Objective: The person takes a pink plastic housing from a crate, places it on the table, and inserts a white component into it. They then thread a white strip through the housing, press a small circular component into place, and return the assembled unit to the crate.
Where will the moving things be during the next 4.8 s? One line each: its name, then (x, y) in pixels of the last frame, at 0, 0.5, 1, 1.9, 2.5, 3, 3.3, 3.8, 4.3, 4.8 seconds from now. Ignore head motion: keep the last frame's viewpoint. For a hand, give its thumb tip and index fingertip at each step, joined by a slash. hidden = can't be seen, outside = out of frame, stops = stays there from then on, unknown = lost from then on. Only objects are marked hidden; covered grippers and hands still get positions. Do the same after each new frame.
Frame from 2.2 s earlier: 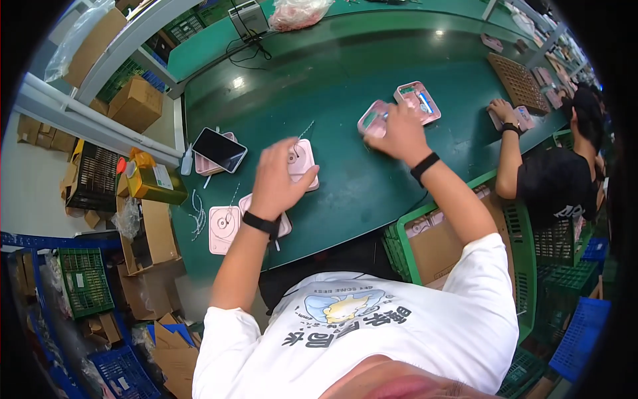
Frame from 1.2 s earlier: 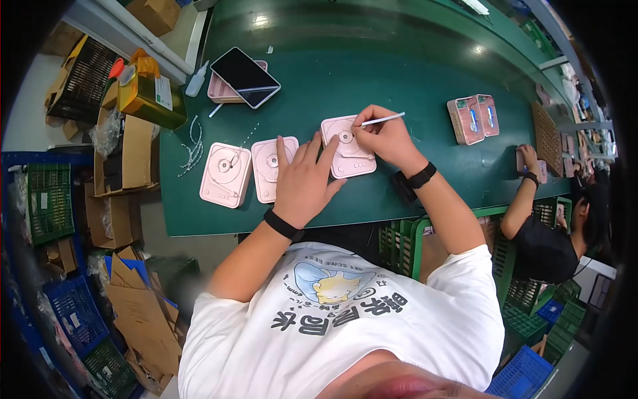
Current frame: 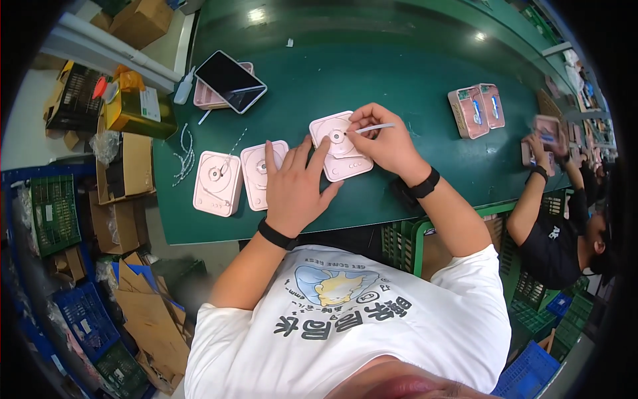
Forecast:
pink plastic housing: (341, 146) (330, 146) (337, 146) (338, 149) (340, 149) (356, 138) (360, 129) (321, 132) (311, 130) (314, 137)
left hand: (334, 182)/(323, 140) (328, 184)/(316, 141) (330, 180)/(319, 137) (330, 184)/(323, 140) (332, 184)/(324, 142) (357, 171)/(340, 139) (357, 165)/(341, 132) (308, 157)/(302, 117) (302, 150)/(295, 112) (302, 162)/(295, 110)
right hand: (347, 136)/(349, 125) (335, 138)/(338, 125) (347, 135)/(348, 122) (348, 139)/(346, 126) (352, 140)/(353, 130) (369, 125)/(368, 109) (368, 114)/(366, 98) (319, 115)/(316, 104) (315, 116)/(313, 106) (323, 130)/(321, 124)

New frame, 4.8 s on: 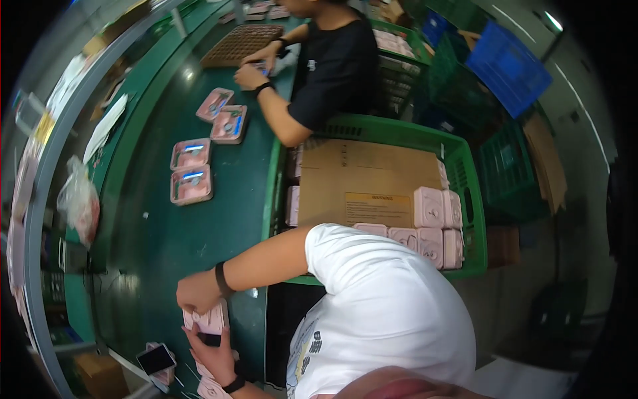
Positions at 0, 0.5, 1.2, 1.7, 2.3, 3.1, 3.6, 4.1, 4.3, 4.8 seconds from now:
pink plastic housing: (206, 319) (197, 326) (201, 333) (197, 332) (199, 334) (202, 330) (202, 329) (202, 330) (201, 324) (201, 323)
left hand: (225, 332)/(185, 325) (238, 320)/(205, 318) (200, 311)/(194, 307) (205, 318)/(202, 322) (240, 314)/(211, 317) (243, 319)/(199, 315) (241, 320)/(211, 312) (226, 321)/(206, 312) (222, 316)/(213, 313) (216, 315)/(214, 317)
right hand: (200, 314)/(196, 313) (204, 303)/(198, 301) (202, 304)/(184, 301) (205, 304)/(194, 309) (204, 305)/(198, 311) (212, 304)/(208, 299) (211, 301)/(204, 300) (212, 296)/(207, 289) (221, 295)/(218, 288) (221, 296)/(218, 290)

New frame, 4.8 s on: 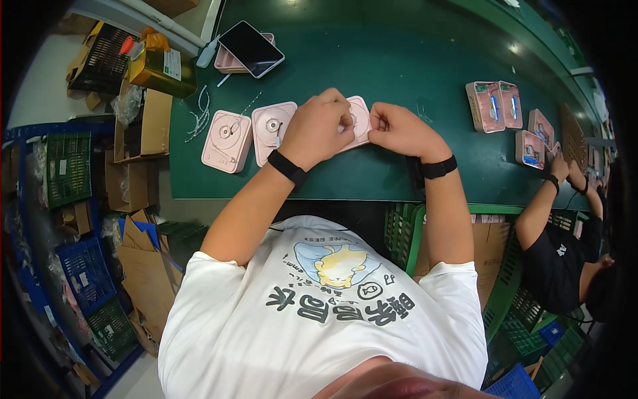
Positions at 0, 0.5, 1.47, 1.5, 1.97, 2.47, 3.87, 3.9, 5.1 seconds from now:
pink plastic housing: (355, 123) (356, 121) (334, 128) (336, 128) (468, 88) (487, 99) stops
pink plastic housing: (273, 132) (273, 132) (273, 132) (273, 132) (283, 141) (300, 144) (310, 139) stops
left hand: (348, 128)/(343, 125) (349, 130)/(345, 128) (329, 108)/(333, 88) (327, 109)/(329, 88) (288, 165)/(283, 106) (309, 177)/(299, 117) (333, 178)/(309, 117) (333, 178)/(309, 118) (332, 172)/(312, 117)

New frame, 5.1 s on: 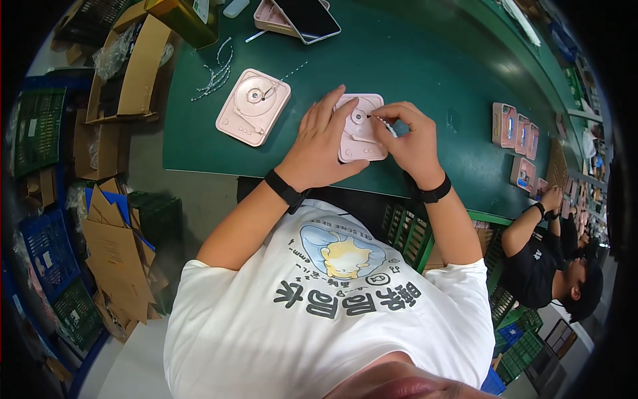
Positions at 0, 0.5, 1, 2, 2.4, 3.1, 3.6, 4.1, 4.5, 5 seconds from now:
pink plastic housing: (361, 128) (360, 126) (358, 127) (357, 128) (357, 129) (360, 129) (363, 130) (357, 131) (350, 138) (351, 142)
left hand: (359, 162)/(354, 102) (359, 133)/(359, 93) (351, 110)/(341, 105) (348, 161)/(353, 111) (347, 161)/(351, 99) (345, 159)/(356, 125) (346, 154)/(361, 121) (346, 141)/(344, 137) (339, 138)/(336, 127) (345, 139)/(343, 114)
right hand: (373, 122)/(375, 111) (369, 114)/(378, 89) (369, 120)/(367, 101) (369, 123)/(360, 113) (359, 130)/(364, 127) (370, 122)/(374, 114) (368, 119)/(374, 112) (364, 139)/(375, 130) (365, 143)/(375, 133) (362, 143)/(360, 132)

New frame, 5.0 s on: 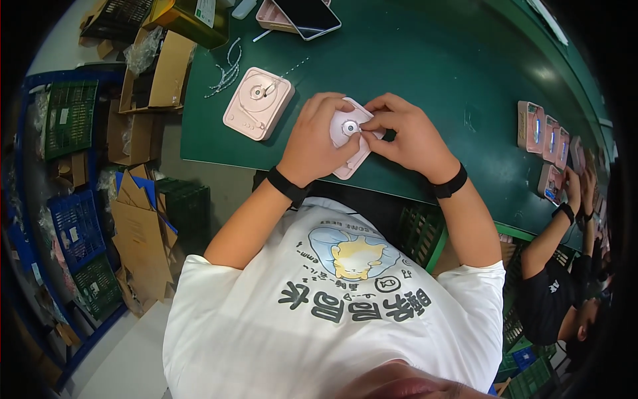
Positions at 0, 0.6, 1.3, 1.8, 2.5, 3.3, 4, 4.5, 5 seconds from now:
pink plastic housing: (351, 138) (352, 134) (506, 109) (524, 118) stops
pink plastic housing: (258, 104) (258, 104) (257, 100) (333, 114) (362, 122) stops
left hand: (352, 135)/(348, 109) (354, 151)/(355, 109) (258, 115)/(229, 78) (336, 150)/(308, 96) (364, 155)/(335, 86) stops
right hand: (369, 139)/(366, 128) (374, 136)/(369, 119) (484, 112)/(518, 108) (395, 98)/(404, 88) (369, 112)/(370, 103) (367, 112)/(374, 104) (368, 112)/(371, 101) (371, 114)/(375, 106) (373, 117)/(377, 110)

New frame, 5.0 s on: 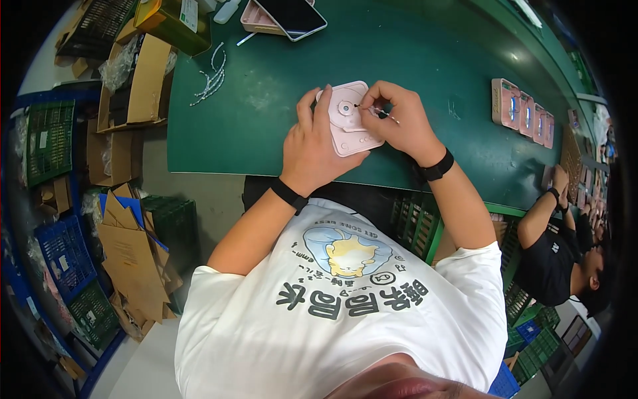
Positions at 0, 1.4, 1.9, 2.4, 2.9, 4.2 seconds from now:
left hand: (359, 151)/(326, 89) (343, 101)/(329, 72) (331, 99)/(325, 93) (342, 144)/(333, 131) (344, 156)/(345, 117) (339, 154)/(349, 122)
right hand: (364, 114)/(367, 107) (356, 104)/(358, 86) (358, 106)/(354, 96) (361, 116)/(341, 102) (355, 122)/(356, 111) (365, 121)/(372, 112)

